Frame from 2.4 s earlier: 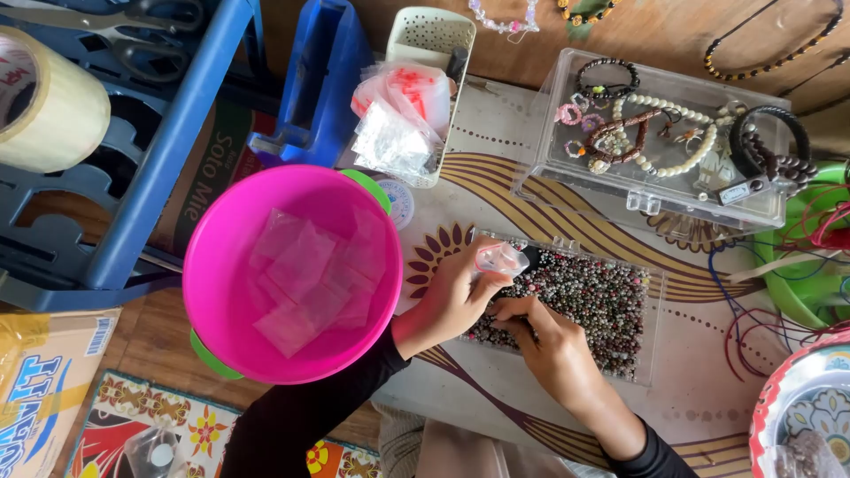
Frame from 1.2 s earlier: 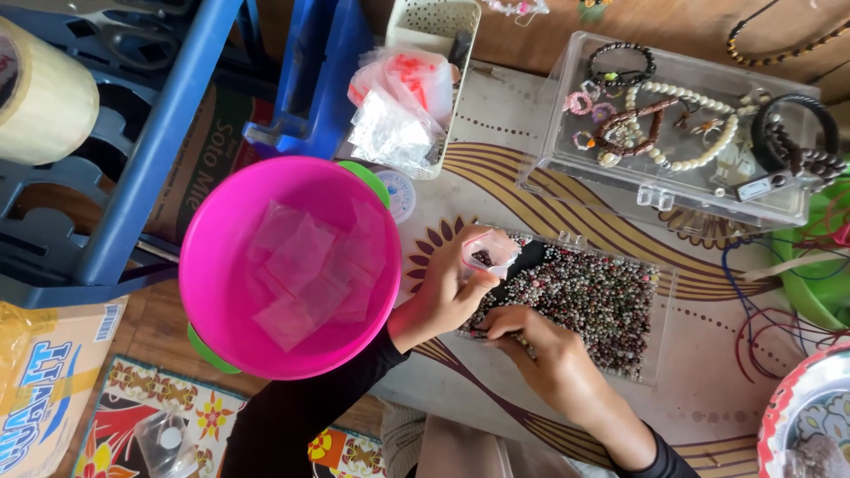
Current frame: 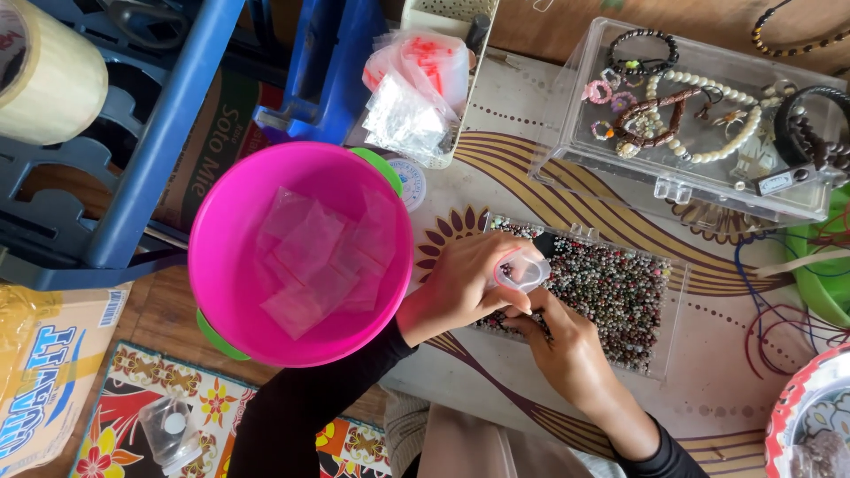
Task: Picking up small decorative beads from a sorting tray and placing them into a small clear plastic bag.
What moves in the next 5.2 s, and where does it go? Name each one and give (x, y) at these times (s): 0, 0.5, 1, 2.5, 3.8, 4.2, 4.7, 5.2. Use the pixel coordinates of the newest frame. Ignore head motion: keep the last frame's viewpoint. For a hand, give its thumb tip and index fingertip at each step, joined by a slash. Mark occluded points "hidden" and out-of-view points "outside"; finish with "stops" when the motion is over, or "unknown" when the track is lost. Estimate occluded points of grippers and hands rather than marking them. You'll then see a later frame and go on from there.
small clear plastic zip bag: (521, 271) (503, 281) (503, 279) (498, 265) stops
left hand: (540, 311)/(532, 250) (523, 316)/(504, 257) (518, 311)/(502, 258) (517, 294)/(496, 241) stops
right hand: (516, 323)/(517, 304) (514, 325)/(511, 310) (544, 302)/(557, 289) (510, 308)/(515, 296) (498, 306)/(507, 290) (532, 294)/(540, 284) (535, 298)/(543, 284) (503, 306)/(506, 300)

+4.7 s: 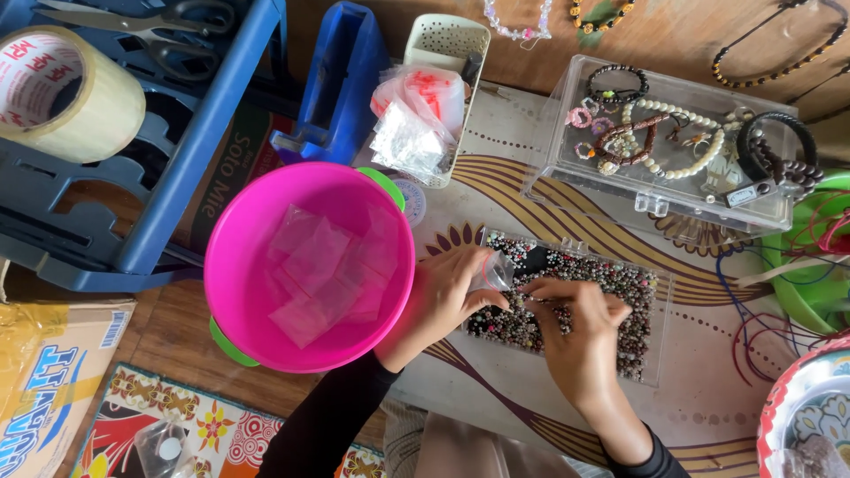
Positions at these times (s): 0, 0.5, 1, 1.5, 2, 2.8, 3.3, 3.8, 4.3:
small clear plastic zip bag: (494, 272) (494, 272) (499, 280) (494, 269) (497, 272) (484, 258) (485, 259) (486, 259) (466, 255)
left hand: (513, 302)/(490, 250) (514, 301)/(490, 252) (516, 310)/(494, 260) (513, 298)/(492, 247) (519, 300)/(498, 254) (507, 288)/(483, 244) (509, 286)/(484, 244) (506, 286)/(482, 245) (487, 276)/(469, 249)
right hand: (529, 304)/(536, 290) (500, 314)/(502, 306) (563, 291)/(582, 294) (509, 305)/(508, 296) (539, 283)/(546, 293) (517, 274)/(527, 266) (501, 280)/(506, 280) (516, 275)/(521, 278) (503, 263)/(513, 263)

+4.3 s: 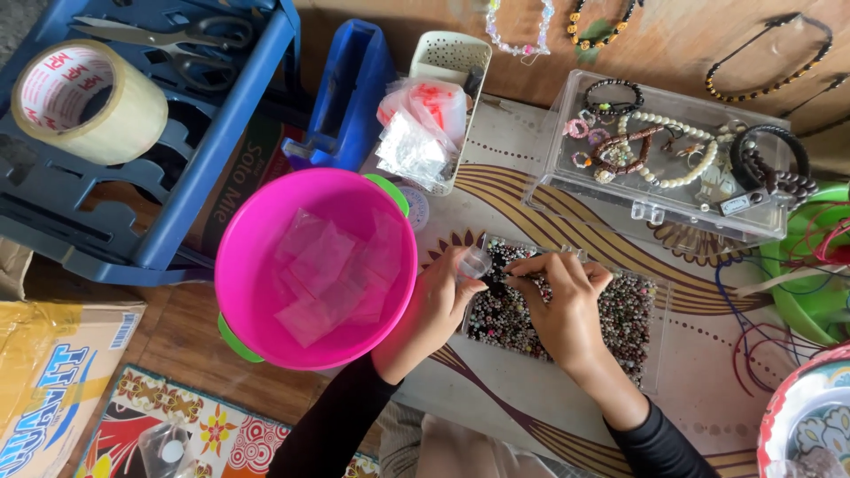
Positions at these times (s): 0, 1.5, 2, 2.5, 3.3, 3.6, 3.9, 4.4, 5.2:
small clear plastic zip bag: (473, 264) (476, 268) (480, 274) (484, 278) (483, 276) (484, 276) (489, 284) stops
left hand: (493, 284)/(476, 258) (499, 294)/(471, 260) (503, 303)/(477, 265) (470, 294)/(478, 261) (504, 300)/(478, 263) (505, 303)/(481, 266) (509, 316)/(486, 272) stops
right hand: (508, 272)/(518, 273) (500, 276)/(507, 277) (520, 283)/(528, 290) (499, 313)/(490, 312) (521, 292)/(535, 297) (517, 292)/(529, 295) (531, 292)/(542, 299) (523, 286)/(531, 290) (519, 271)/(531, 268)

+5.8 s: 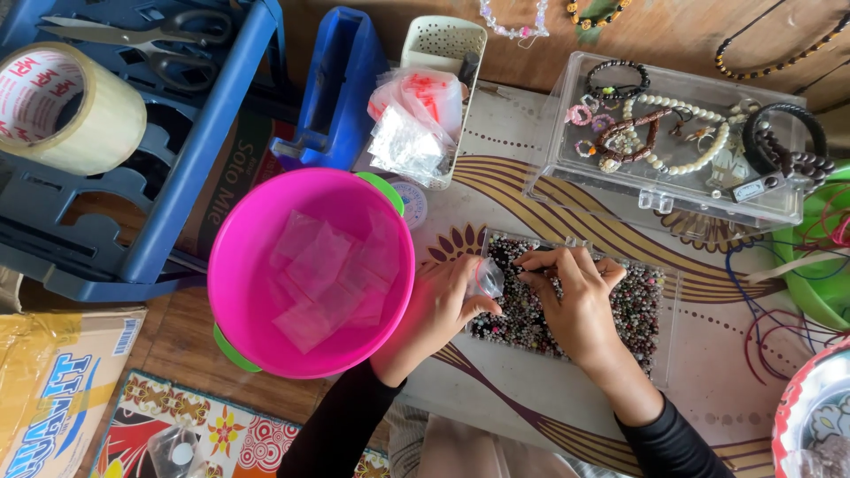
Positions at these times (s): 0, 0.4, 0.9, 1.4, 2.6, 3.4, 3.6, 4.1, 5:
right hand: (518, 267)/(531, 267) (523, 266)/(534, 271) (527, 272)/(539, 269) (540, 275)/(543, 282) (519, 256)/(528, 261) (518, 252)/(528, 258) (512, 256)/(521, 261) (516, 252)/(527, 258) (523, 261)/(526, 267)

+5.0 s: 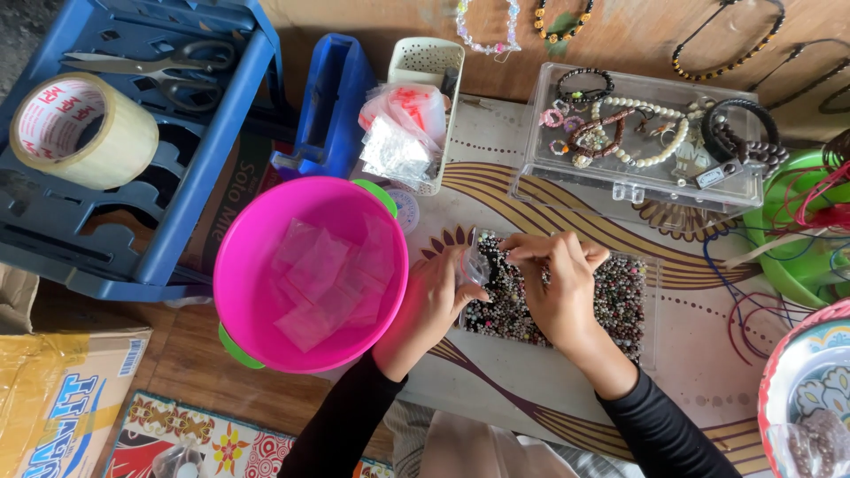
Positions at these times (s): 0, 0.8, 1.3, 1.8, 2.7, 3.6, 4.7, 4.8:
small clear plastic zip bag: (471, 267) (545, 291) (475, 261) (474, 271) (473, 305) stops
left hand: (497, 296)/(469, 250) (552, 310)/(551, 280) (474, 273)/(488, 241) (499, 290)/(480, 247) (487, 325)/(483, 270) (493, 322)/(472, 278) (494, 328)/(476, 282) (495, 329)/(476, 283)
right hand: (510, 249)/(512, 254) (643, 271)/(651, 280) (529, 304)/(546, 301) (510, 319)/(517, 311) (516, 314)/(527, 302) (516, 311)/(524, 291) (520, 311)/(528, 297) (521, 312)/(529, 301)

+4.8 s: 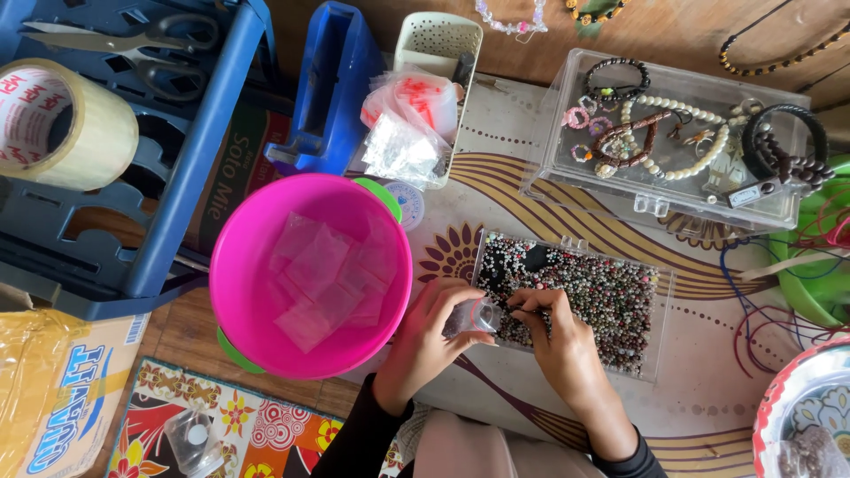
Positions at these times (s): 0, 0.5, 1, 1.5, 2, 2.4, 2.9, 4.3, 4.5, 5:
small clear plastic zip bag: (474, 317) (465, 312) (464, 272) (475, 268) (469, 260) (470, 260) (470, 259) (468, 256) stops
left hand: (497, 339)/(480, 292) (483, 326)/(464, 291) (495, 295)/(479, 241) (504, 291)/(480, 259) (500, 282)/(482, 249) (500, 280)/(481, 246) (500, 279)/(481, 246) (497, 275)/(476, 244) stops
right hand: (524, 316)/(533, 307) (532, 297)/(550, 288) (502, 269)/(510, 262) (516, 269)/(530, 270) (504, 244)/(515, 239) (503, 247)/(513, 240) (506, 247)/(515, 243) (504, 248)/(513, 247) (500, 243)/(510, 241) (497, 243)/(506, 245)

